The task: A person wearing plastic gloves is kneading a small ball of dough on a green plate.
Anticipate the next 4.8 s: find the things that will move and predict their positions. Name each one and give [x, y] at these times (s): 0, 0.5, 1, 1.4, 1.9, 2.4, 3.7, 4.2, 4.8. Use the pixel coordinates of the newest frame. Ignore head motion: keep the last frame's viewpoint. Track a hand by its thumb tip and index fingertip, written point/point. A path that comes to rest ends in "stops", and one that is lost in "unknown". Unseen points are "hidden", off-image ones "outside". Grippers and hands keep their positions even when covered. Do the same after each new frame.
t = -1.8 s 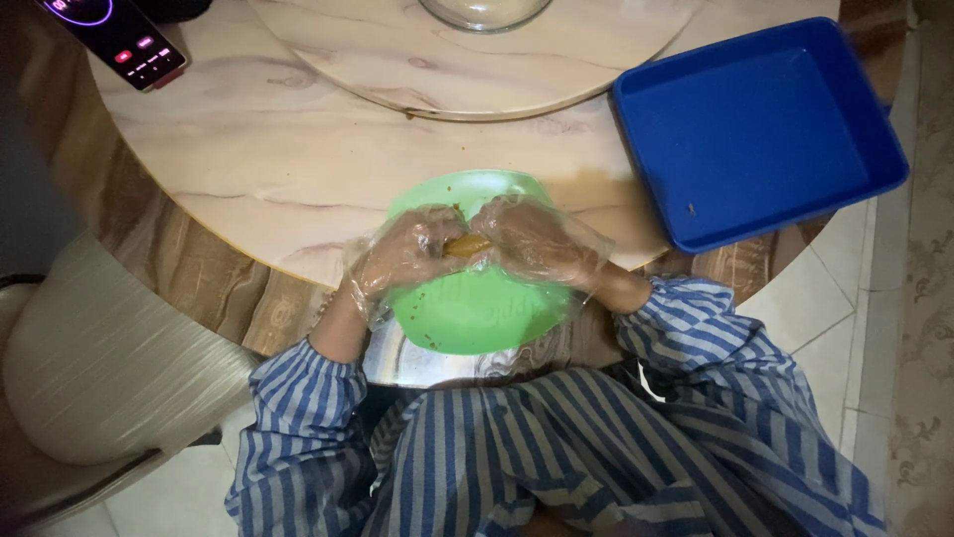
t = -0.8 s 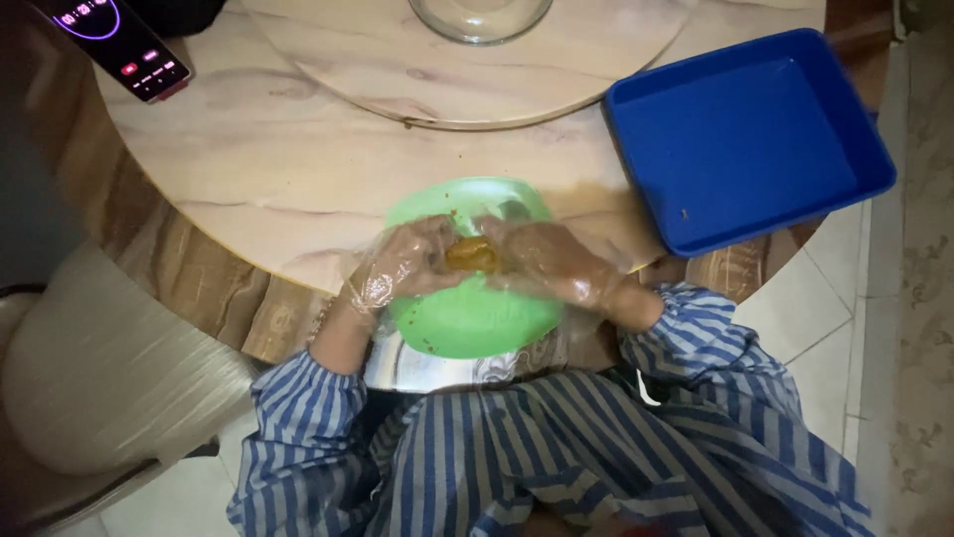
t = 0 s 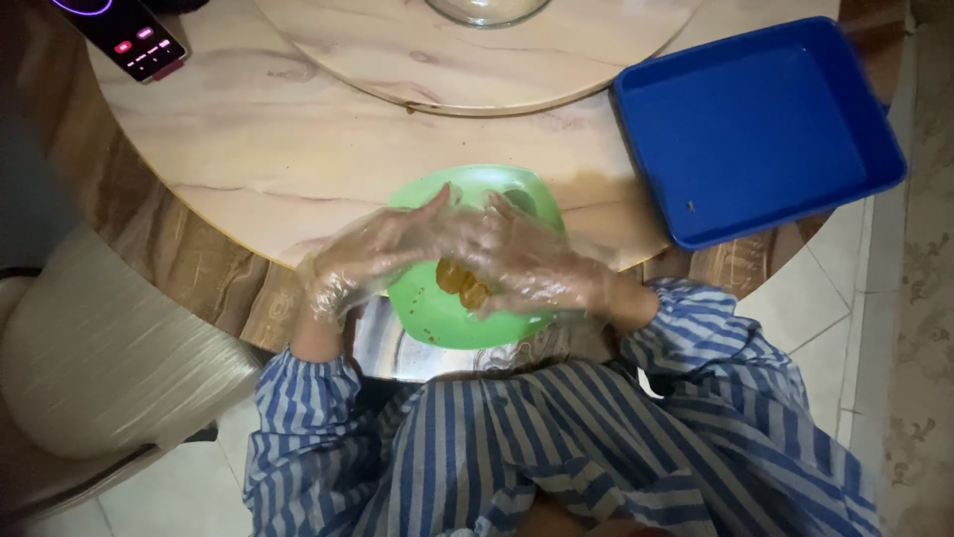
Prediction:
brown dough ball: [462, 280] [450, 278] [463, 240] [471, 255] [459, 259] hidden hidden [445, 265] [445, 263]
left hand: [415, 228]/[435, 209] [430, 204]/[431, 150] [434, 201]/[418, 147] [441, 210]/[421, 156] [435, 213]/[422, 161] [424, 190]/[418, 160] [433, 186]/[420, 182] [443, 194]/[411, 184] [427, 186]/[419, 180]
right hand: [559, 294]/[445, 220] [442, 283]/[452, 263] [448, 256]/[453, 235] [460, 256]/[480, 241] [460, 256]/[461, 266] [450, 310]/[418, 249] [439, 268]/[429, 246] [439, 294]/[436, 242] [440, 271]/[444, 250]

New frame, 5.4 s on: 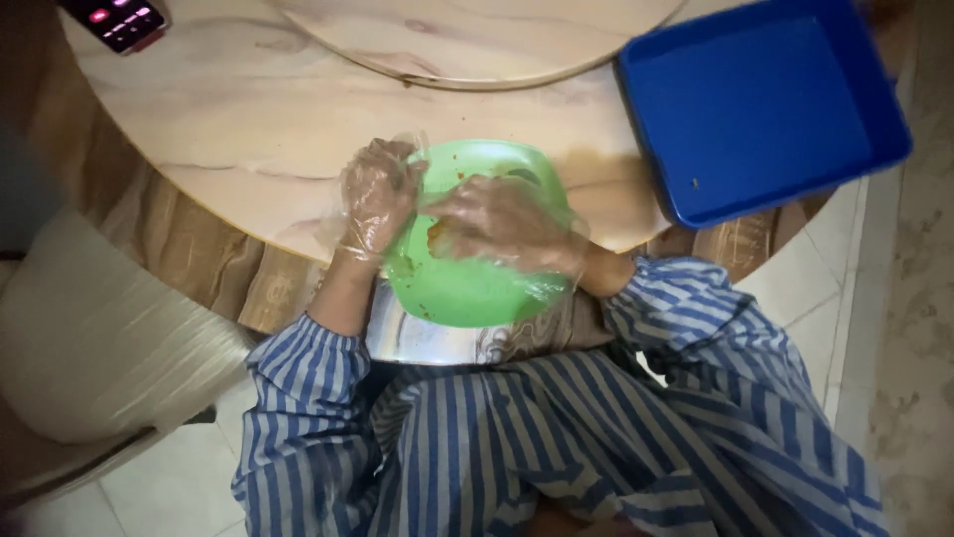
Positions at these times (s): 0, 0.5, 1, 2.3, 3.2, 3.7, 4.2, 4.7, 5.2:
brown dough ball: [441, 236] [477, 231] [471, 231] [475, 232] [471, 233] [469, 232] [473, 239] stops
left hand: [425, 161]/[405, 155] [463, 257]/[469, 208] [462, 248]/[459, 228] [483, 260]/[467, 219] [452, 239]/[455, 219] [443, 235]/[447, 224] [411, 241]/[409, 243] [464, 258]/[446, 239] [459, 259]/[438, 231]
right hand: [444, 257]/[426, 210] [492, 207]/[500, 186] [483, 255]/[486, 226] [483, 252]/[464, 207] [491, 283]/[476, 221] [489, 261]/[468, 222] [636, 259]/[507, 216] [490, 261]/[456, 212] [474, 263]/[445, 203]

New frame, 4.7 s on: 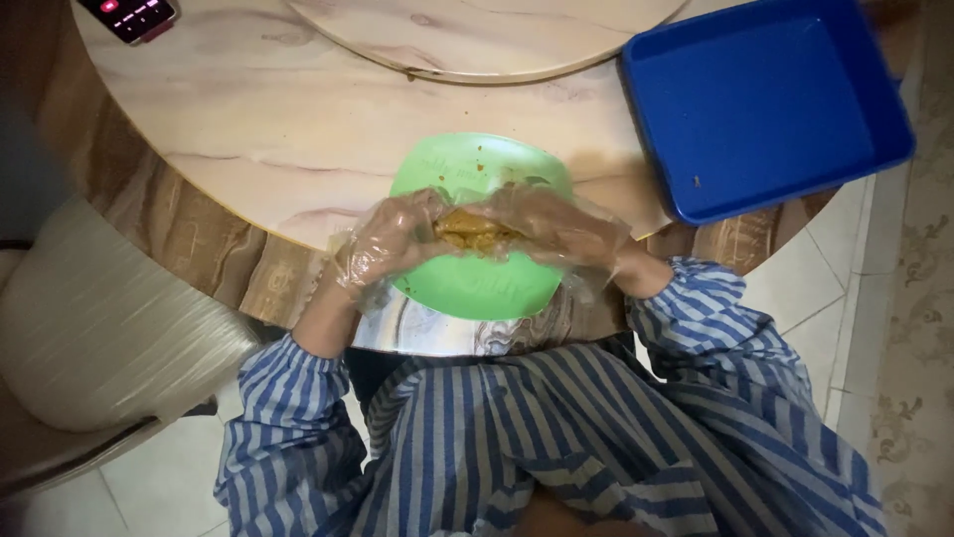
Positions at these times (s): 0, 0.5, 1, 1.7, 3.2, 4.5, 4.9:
brown dough ball: [474, 231] [468, 236] [441, 237] [447, 227] [461, 240] [484, 230] [512, 229]
left hand: [464, 252]/[446, 233] [459, 253]/[439, 225] [415, 190]/[398, 181] [402, 194]/[389, 184] [406, 204]/[389, 192] [446, 213]/[402, 177] [532, 248]/[507, 217]
right hand: [489, 255]/[456, 206] [473, 256]/[446, 196] [461, 277]/[420, 205] [452, 247]/[462, 214] [468, 248]/[470, 218] [508, 162]/[506, 151] [524, 201]/[516, 177]

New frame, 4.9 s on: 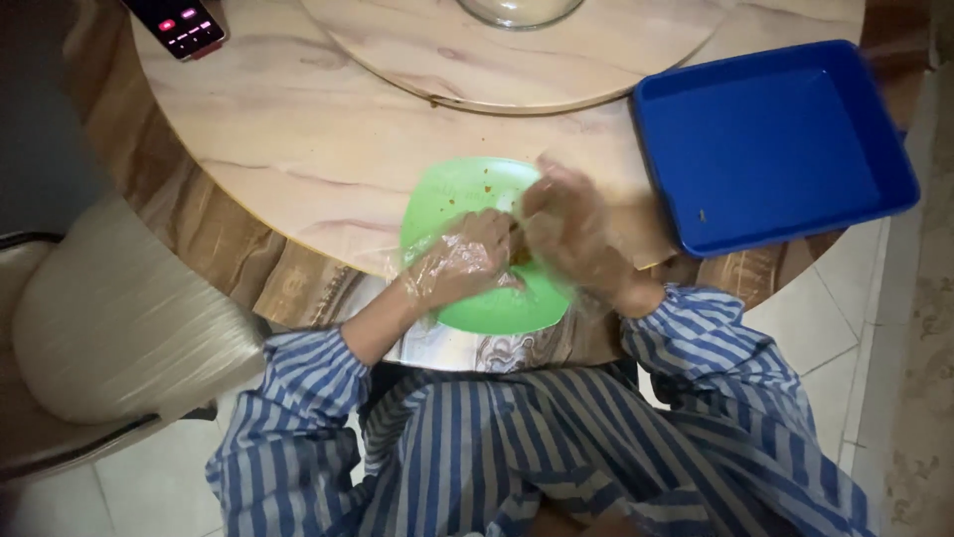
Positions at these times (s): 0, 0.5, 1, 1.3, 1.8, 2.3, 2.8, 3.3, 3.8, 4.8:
brown dough ball: [519, 246] [518, 247] [484, 245] [484, 245] [480, 246] [486, 245] [485, 244] [493, 246] [503, 247] [442, 250]
left hand: [537, 266]/[514, 236] [525, 253]/[519, 244] [487, 269]/[469, 249] [471, 246]/[455, 248] [459, 253]/[442, 256] [463, 262]/[441, 266] [470, 271]/[452, 256] [461, 240]/[462, 240] [472, 252]/[471, 240] [424, 238]/[406, 200]
right hand: [532, 220]/[525, 198] [499, 182]/[497, 139] [489, 276]/[480, 229] [496, 272]/[489, 253] [493, 264]/[510, 244] [521, 285]/[484, 207] [516, 257]/[490, 213] [771, 37]/[653, 8] [739, 51]/[601, 19] [436, 275]/[429, 242]

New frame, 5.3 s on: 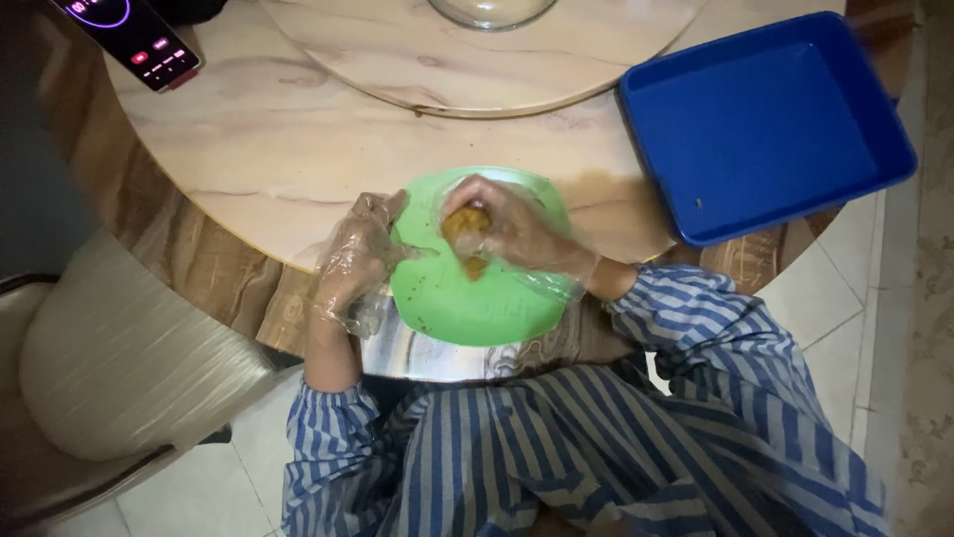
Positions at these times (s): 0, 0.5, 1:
right hand: [455, 249]/[444, 217] [457, 269]/[460, 268] [424, 313]/[455, 284]

